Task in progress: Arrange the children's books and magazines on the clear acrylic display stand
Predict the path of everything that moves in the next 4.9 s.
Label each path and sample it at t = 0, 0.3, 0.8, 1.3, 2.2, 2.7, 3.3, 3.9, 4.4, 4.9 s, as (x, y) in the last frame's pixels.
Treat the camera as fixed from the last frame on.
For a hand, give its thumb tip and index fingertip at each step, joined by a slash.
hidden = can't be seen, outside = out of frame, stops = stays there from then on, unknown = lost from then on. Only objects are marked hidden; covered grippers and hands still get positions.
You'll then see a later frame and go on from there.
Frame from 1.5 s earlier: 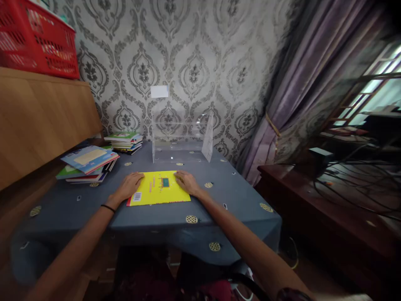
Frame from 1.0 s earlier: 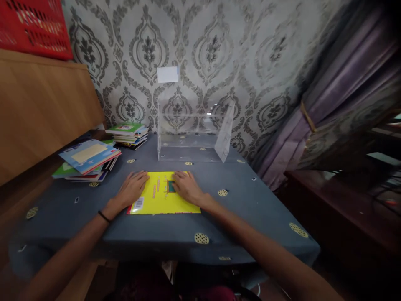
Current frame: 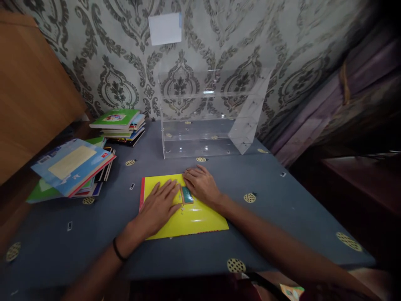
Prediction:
yellow children's workbook: (180, 205) (180, 205) (180, 205) (180, 205) (184, 203) (195, 221) (189, 218) stops
left hand: (179, 204)/(179, 187) (164, 201)/(165, 187) (155, 198)/(153, 184) (191, 246)/(189, 213) (175, 197)/(170, 210) (175, 201)/(173, 206) (156, 193)/(157, 198) (164, 187)/(166, 186) stops
right hand: (184, 179)/(181, 179) (184, 183)/(177, 178) (204, 198)/(194, 192) (215, 198)/(203, 190) (218, 188)/(214, 189) (218, 182)/(209, 171) (197, 179)/(198, 174) (169, 194)/(158, 178) (172, 186)/(167, 175) (195, 181)/(189, 172)

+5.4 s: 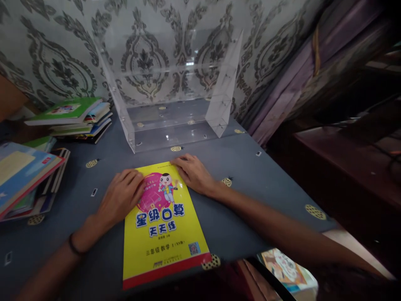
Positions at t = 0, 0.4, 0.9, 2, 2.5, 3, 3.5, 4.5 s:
left hand: (146, 184)/(146, 182) (179, 190)/(180, 193) (182, 253)/(203, 250) (121, 174)/(130, 170) (119, 174)/(126, 169) (123, 171)/(129, 171) stops
right hand: (177, 168)/(169, 165) (176, 167)/(171, 166) (175, 169)/(171, 165) (141, 206)/(129, 205) (127, 196)/(119, 193) (129, 204)/(118, 197) outside (163, 182)/(161, 165)

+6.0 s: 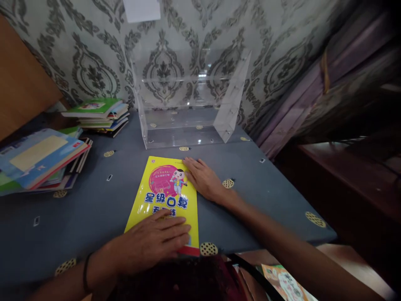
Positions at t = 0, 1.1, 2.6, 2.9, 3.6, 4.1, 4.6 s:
left hand: (177, 251)/(189, 241) (165, 203)/(163, 179) (134, 184)/(144, 173) (135, 184)/(144, 174) (144, 192)/(144, 188) (145, 178)/(152, 172) (147, 175)/(148, 172)
right hand: (185, 172)/(181, 162) (171, 169)/(171, 157) (144, 246)/(140, 208) (189, 216)/(186, 188) (191, 182)/(185, 166) (147, 194)/(149, 172) (178, 183)/(180, 162)

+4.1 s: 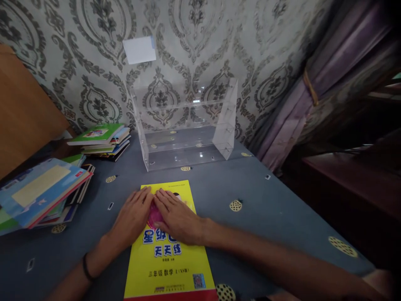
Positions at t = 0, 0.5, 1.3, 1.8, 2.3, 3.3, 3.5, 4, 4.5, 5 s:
yellow children's workbook: (169, 236) (169, 236) (154, 224) (159, 224) (159, 224) (158, 227) stops
left hand: (147, 205)/(154, 198) (149, 202)/(150, 198) (131, 190)/(142, 182) (128, 253)/(149, 250) (134, 262)/(150, 254) (137, 235)/(148, 218) (147, 205)/(149, 189) (167, 250)/(182, 229) (142, 198)/(148, 188) (139, 193)/(147, 186)
right hand: (150, 225)/(151, 198) (181, 210)/(182, 185) (173, 191)/(171, 168) (183, 216)/(174, 214) unknown

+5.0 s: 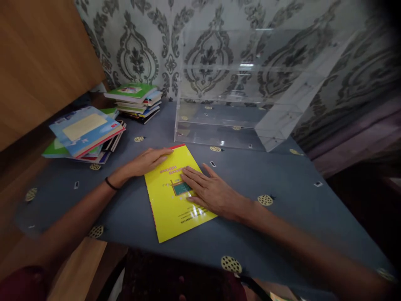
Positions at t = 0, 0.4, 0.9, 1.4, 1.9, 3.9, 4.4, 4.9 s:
yellow children's workbook: (179, 191) (179, 191) (179, 191) (179, 191) (179, 191) (179, 191) (182, 180) (196, 188)
left hand: (166, 158)/(173, 154) (164, 150)/(172, 155) (167, 155)/(175, 157) (168, 157)/(174, 157) (168, 166)/(175, 159) unknown
right hand: (185, 198)/(176, 178) (141, 197)/(136, 179) (148, 244)/(139, 211) (158, 280)/(146, 238) (183, 231)/(173, 198) (187, 165)/(179, 154) (194, 170)/(185, 163) (222, 175)/(206, 189)

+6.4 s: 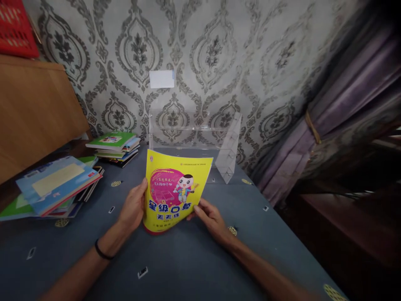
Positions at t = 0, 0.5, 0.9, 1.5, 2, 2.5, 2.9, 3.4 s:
yellow children's workbook: (174, 191) (175, 192) (173, 194) (176, 196) (168, 189) (163, 173) (161, 161) (162, 171)
left hand: (154, 179)/(159, 182) (159, 183)/(158, 183) (162, 190)/(155, 183) (165, 192)/(155, 184) (157, 185)/(151, 178) (147, 174)/(148, 171) (141, 163)/(147, 161) (144, 171)/(149, 168)
right hand: (193, 206)/(182, 202) (195, 209)/(185, 204) (191, 211)/(187, 205) (192, 200)/(187, 196) (185, 192)/(179, 190) (181, 175)/(177, 174) (180, 164)/(179, 163) (178, 170)/(178, 169)

